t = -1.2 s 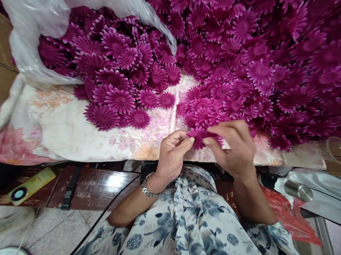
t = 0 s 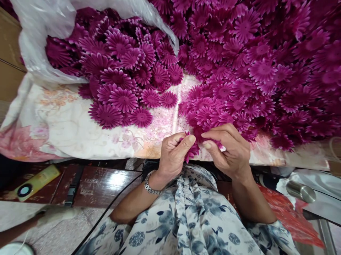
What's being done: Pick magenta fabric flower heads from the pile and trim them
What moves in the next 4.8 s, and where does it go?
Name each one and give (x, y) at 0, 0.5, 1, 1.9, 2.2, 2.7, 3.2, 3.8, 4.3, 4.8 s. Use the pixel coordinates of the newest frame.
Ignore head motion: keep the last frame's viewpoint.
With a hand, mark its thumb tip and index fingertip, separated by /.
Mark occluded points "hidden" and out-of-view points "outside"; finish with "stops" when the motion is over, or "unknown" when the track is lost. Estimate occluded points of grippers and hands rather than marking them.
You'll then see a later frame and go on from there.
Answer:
magenta fabric flower head: (192, 147) (195, 144) (192, 137) (199, 139) (196, 147) (196, 148) (200, 147) (200, 144) (192, 142) (192, 139)
magenta fabric flower head: hidden hidden hidden hidden hidden hidden hidden hidden (206, 135) (213, 138)
left hand: (195, 136)/(187, 151) (199, 142)/(195, 153) (189, 131)/(187, 135) (200, 144)/(197, 148) (197, 144)/(190, 150) (192, 142)/(190, 155) (198, 147)/(196, 150) (189, 144)/(196, 141) (186, 143)/(185, 144) (190, 140)/(188, 136)
right hand: (203, 143)/(201, 138) (201, 144)/(197, 146) (243, 116)/(248, 101) (209, 140)/(207, 135) (205, 143)/(201, 140) (199, 148)/(200, 148) (204, 143)/(203, 146) (208, 141)/(208, 145) (210, 141)/(212, 144) (217, 137)/(216, 137)

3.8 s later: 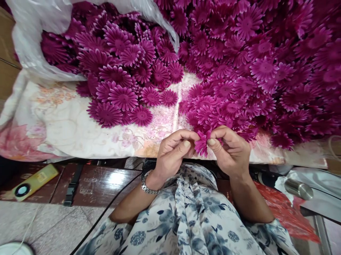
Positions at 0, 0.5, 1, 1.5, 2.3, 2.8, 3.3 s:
magenta fabric flower head: (202, 143) (194, 141) (194, 138) (203, 131) (223, 137) (206, 114) hidden
magenta fabric flower head: hidden (207, 134) (214, 137) (220, 136) (225, 137) (261, 117) hidden
small magenta fabric flower head: hidden hidden hidden hidden (213, 158) (213, 158) (210, 151)
left hand: (191, 142)/(197, 140) (187, 142)/(187, 142) (191, 139)/(190, 135) (199, 130)/(197, 128) (219, 139)/(219, 143) (198, 112)/(196, 115) (205, 163)/(212, 155)
right hand: (209, 140)/(210, 143) (212, 140)/(213, 143) (219, 136)/(218, 136) (227, 137)/(227, 136) (226, 138)/(226, 138) (267, 119)/(264, 119) (265, 136)/(265, 127)

